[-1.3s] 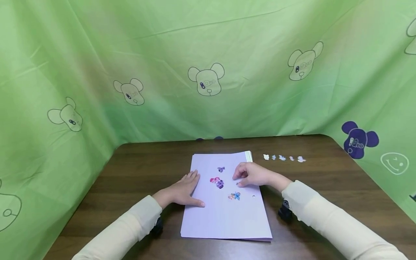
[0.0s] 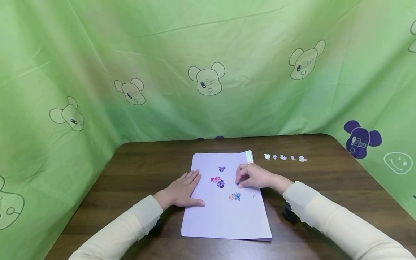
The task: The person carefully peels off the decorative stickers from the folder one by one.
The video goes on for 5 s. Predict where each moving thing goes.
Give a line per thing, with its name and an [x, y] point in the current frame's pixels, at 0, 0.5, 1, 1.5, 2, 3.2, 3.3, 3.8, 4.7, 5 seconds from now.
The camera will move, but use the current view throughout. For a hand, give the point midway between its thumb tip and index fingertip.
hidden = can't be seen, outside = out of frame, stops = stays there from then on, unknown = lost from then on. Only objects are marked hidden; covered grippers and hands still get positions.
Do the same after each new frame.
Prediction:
tiny blue sticker: [238, 183] hidden hidden hidden [238, 175] [253, 166] [257, 167] [266, 163] stops
right hand: [249, 185] [249, 186] [249, 186] [249, 180] [249, 176] [266, 167] [270, 166] [277, 164] stops

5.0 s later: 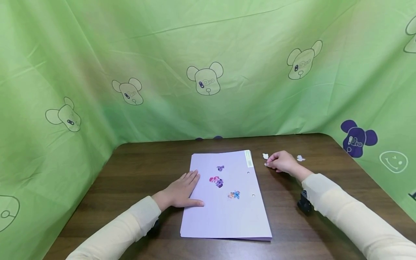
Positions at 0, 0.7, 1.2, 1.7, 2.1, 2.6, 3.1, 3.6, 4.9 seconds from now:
right hand: [277, 165] [279, 166] [277, 164] [264, 164] [253, 173] [246, 187] [246, 196] [244, 198] [242, 193]

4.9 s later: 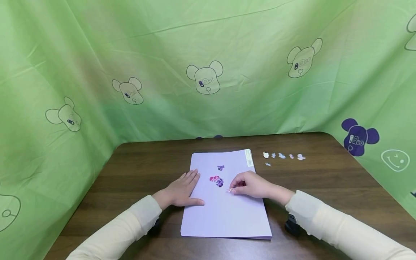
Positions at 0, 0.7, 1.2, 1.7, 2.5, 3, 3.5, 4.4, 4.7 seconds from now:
blue and orange pony sticker: [231, 191] [232, 182] [239, 176] [251, 172] [270, 165] [280, 167] stops
right hand: [242, 191] [244, 181] [252, 176] [262, 170] [281, 163] [292, 166] stops

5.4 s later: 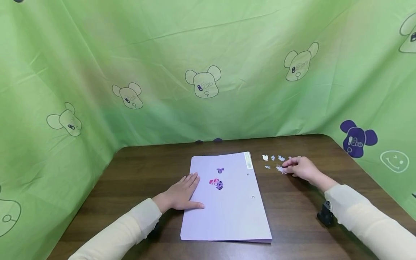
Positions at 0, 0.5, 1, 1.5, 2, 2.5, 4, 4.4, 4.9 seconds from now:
right hand: [294, 169] [291, 165] [268, 164] [246, 163] [235, 167] [231, 171] [231, 172] [231, 170] [233, 167]

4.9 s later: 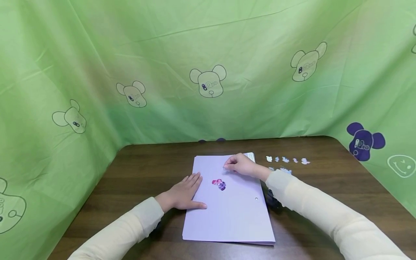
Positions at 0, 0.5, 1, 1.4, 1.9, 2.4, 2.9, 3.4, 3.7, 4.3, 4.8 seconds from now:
small purple pony sticker: [225, 168] [235, 168] [250, 166] [261, 166] [281, 165] [297, 167] [298, 171] stops
right hand: [236, 168] [246, 168] [259, 166] [272, 165] [293, 164] [309, 167] [311, 170] [310, 171] [310, 171] [311, 171] [307, 165]

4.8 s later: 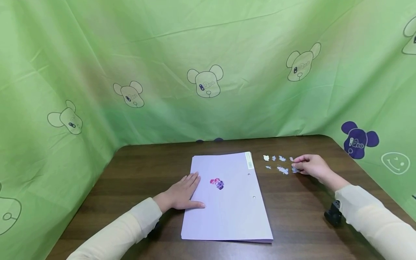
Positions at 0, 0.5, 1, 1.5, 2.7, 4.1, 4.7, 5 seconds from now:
right hand: [303, 164] [283, 162] [257, 164] [240, 173] [229, 183] stops

